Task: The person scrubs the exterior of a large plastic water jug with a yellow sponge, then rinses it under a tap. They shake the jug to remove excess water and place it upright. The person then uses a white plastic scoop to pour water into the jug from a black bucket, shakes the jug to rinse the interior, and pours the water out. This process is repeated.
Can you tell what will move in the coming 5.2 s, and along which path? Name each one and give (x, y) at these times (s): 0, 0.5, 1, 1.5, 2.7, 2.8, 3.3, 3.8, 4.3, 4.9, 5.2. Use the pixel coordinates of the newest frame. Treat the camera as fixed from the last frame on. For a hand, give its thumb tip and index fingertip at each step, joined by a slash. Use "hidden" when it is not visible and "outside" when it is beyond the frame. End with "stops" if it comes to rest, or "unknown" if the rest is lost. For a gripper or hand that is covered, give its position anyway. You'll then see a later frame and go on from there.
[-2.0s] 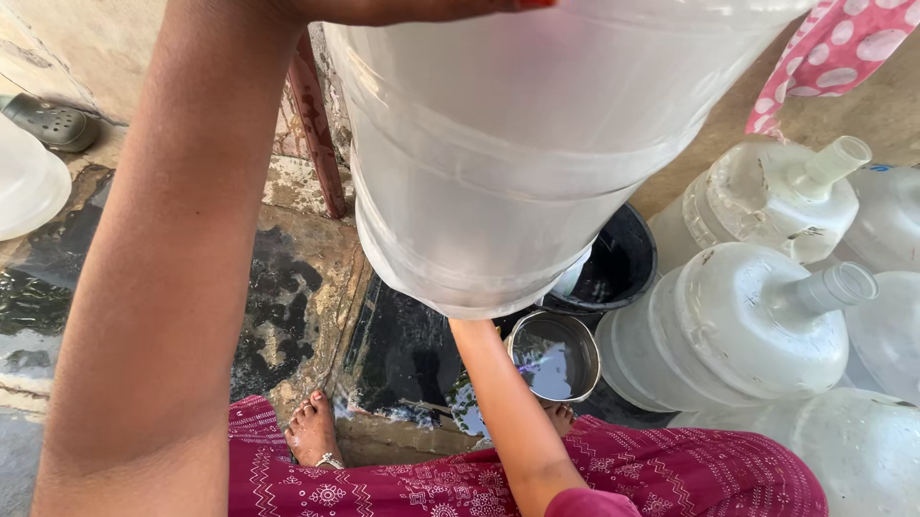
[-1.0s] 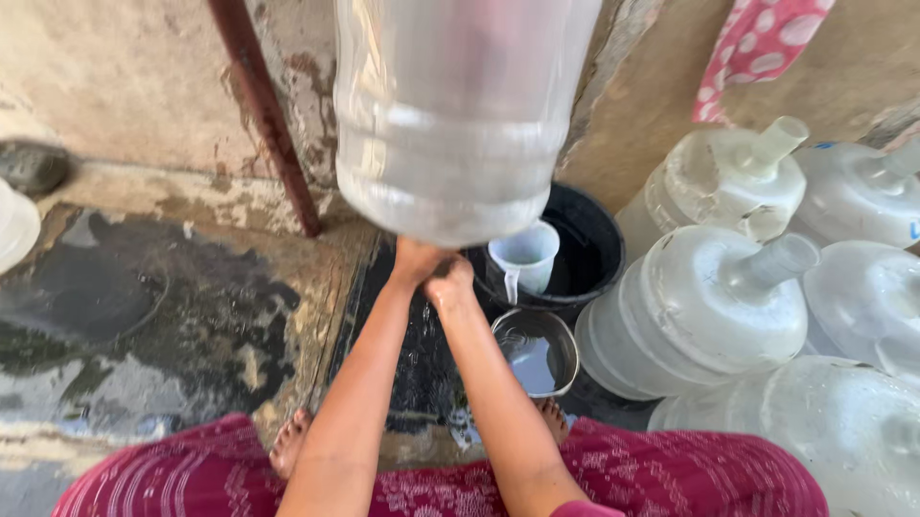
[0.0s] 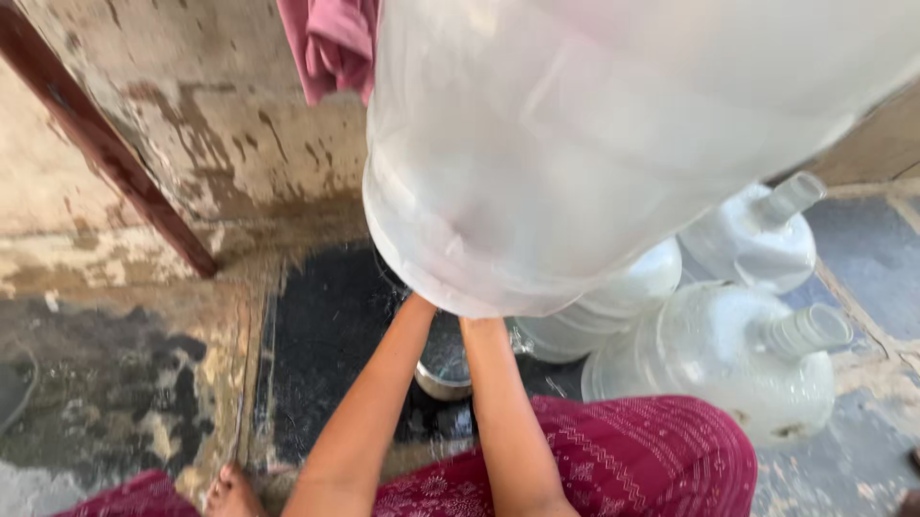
large clear plastic water jug: (575, 129) (496, 100) (433, 112) (421, 129) (302, 250) stops
white plastic scoop mug: (404, 226) (404, 226) (404, 226) (404, 226) (404, 226) (415, 205) (431, 197) (425, 201) (246, 118) (219, 102) (223, 103)
left hand: (456, 227)/(448, 217) (451, 211)/(450, 202) (423, 203)/(428, 190) (419, 204)/(434, 193) (250, 184)/(351, 187) (241, 178)/(325, 199) (313, 202)/(261, 186) (308, 203)/(259, 181) (306, 200)/(248, 176) (311, 205)/(253, 183) (309, 208)/(255, 183)
right hand: (473, 230)/(457, 214) (470, 215)/(454, 199) (461, 218)/(444, 207) (472, 229)/(456, 226) (396, 212)/(409, 191) (433, 267)/(439, 233) (443, 246)/(457, 217) (438, 239)/(455, 213) (378, 183)/(380, 129) (361, 166)/(336, 125) (352, 165)/(326, 132)

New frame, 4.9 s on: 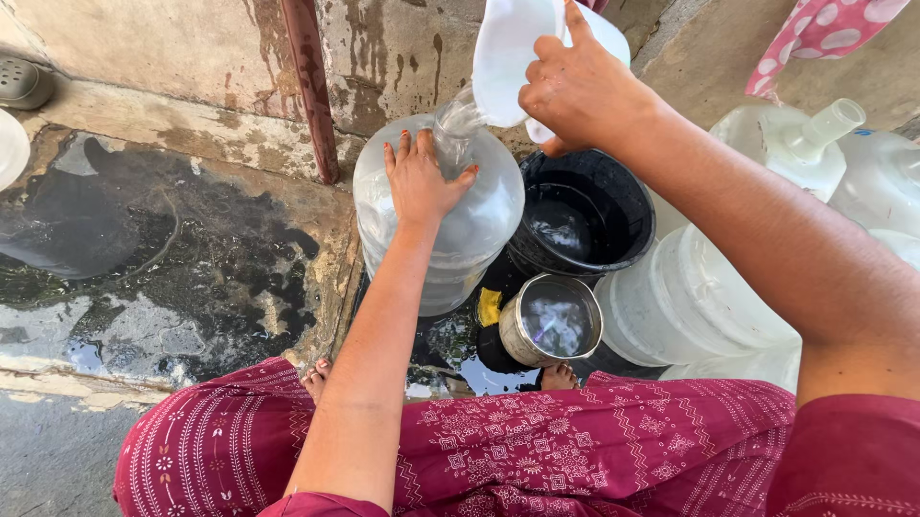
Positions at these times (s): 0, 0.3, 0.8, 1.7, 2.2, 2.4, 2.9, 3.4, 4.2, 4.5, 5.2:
large clear plastic water jug: (438, 213) (438, 213) (438, 213) (458, 175) (394, 150) (389, 138) (458, 132) (388, 221) (371, 227) (362, 162) (347, 220)
white plastic scoop mug: (539, 60) (537, 61) (576, 156) (570, 210) stops
left hand: (473, 172)/(427, 135) (471, 173)/(427, 136) (396, 213)/(364, 197) (342, 275)/(368, 260) (318, 271)/(335, 240) (290, 283)/(304, 249) (249, 192)/(268, 152) (296, 124)/(231, 145) (280, 142)/(221, 164) (216, 114)/(178, 133) (222, 131)/(179, 149)
right hand: (557, 149)/(553, 104) (550, 147)/(543, 108) (540, 215)/(573, 193) (512, 59)/(554, 29) (404, 23)/(423, 37) (501, 23)/(504, 18) (725, 111)/(688, 110) (557, 242)/(537, 268) (546, 245)/(530, 256) (571, 215)/(551, 218) (528, 243)/(510, 260)

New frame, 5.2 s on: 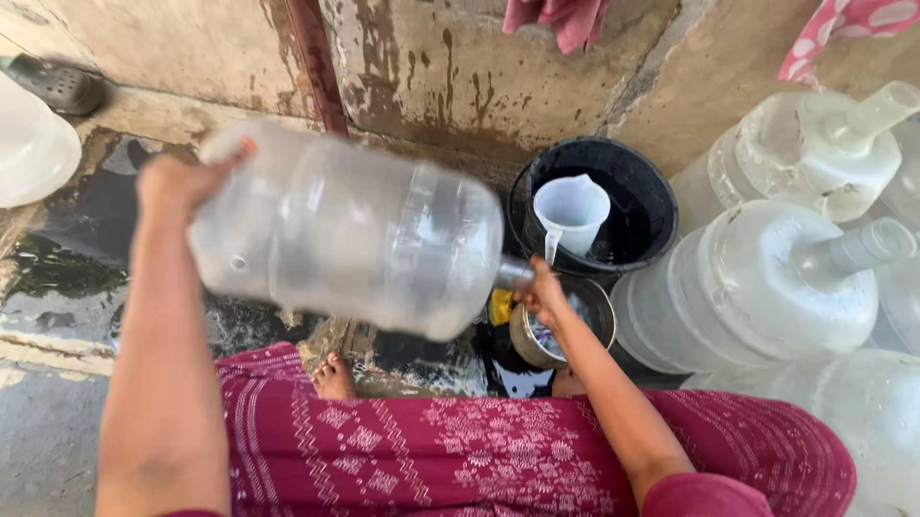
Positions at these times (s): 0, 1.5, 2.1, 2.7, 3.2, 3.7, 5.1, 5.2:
large clear plastic water jug: (352, 230) (435, 245) (427, 150) (388, 111) (398, 260) (397, 114) (507, 62) (497, 50)
left hand: (227, 144)/(189, 162) (337, 187)/(287, 206) (295, 142)/(241, 115) (136, 122)/(144, 148) (305, 193)/(253, 212) (213, 139)/(154, 66) unknown
right hand: (539, 254)/(521, 271) (618, 224)/(596, 251) (619, 207)/(593, 209) (663, 179)/(637, 172) (573, 251)/(568, 258) (649, 178)/(626, 177) (492, 150)/(472, 148) (499, 124)/(478, 122)

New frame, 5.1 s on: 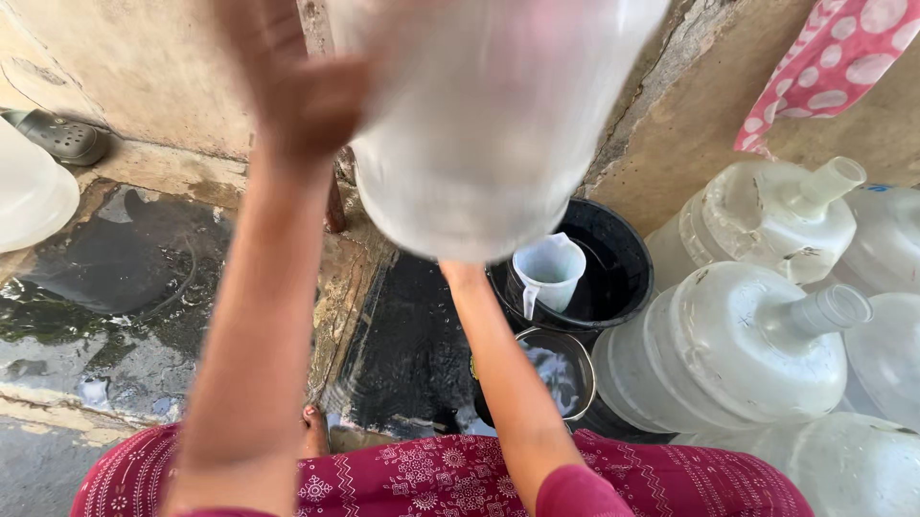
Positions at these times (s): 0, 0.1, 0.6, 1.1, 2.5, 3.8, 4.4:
large clear plastic water jug: (482, 108) (472, 97) (462, 121) (504, 126) (617, 87) (468, 130) (441, 116)
right hand: (467, 189)/(450, 186) (474, 165)/(456, 162) (438, 203)/(419, 204) (475, 217)/(457, 220) (518, 150)/(523, 146) (418, 250)/(432, 232) (410, 254)/(426, 223)

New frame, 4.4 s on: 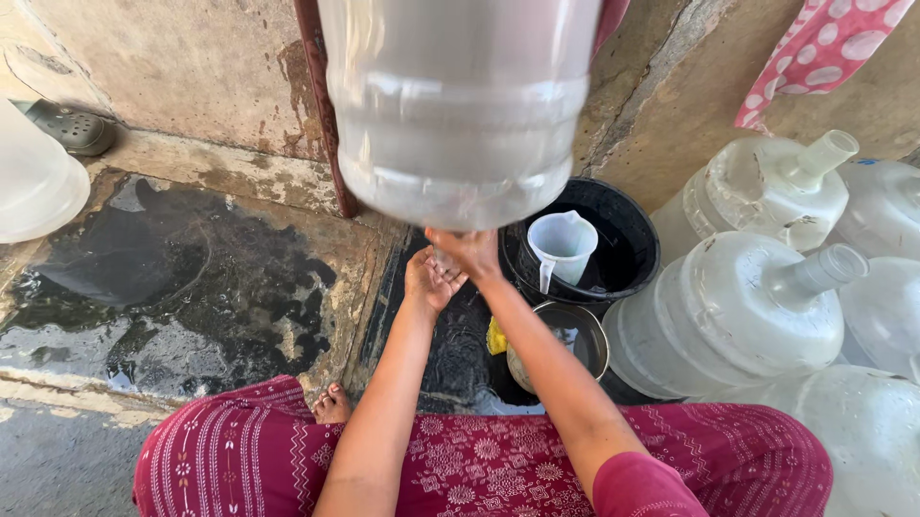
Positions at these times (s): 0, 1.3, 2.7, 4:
large clear plastic water jug: (457, 101) (504, 58) (466, 130) (16, 466)
left hand: (432, 246)/(450, 242) (418, 261)/(441, 258) (345, 231)/(349, 222) outside
right hand: (430, 230)/(444, 201) (493, 149)/(509, 119) (576, 193)/(519, 163) (184, 351)/(152, 295)

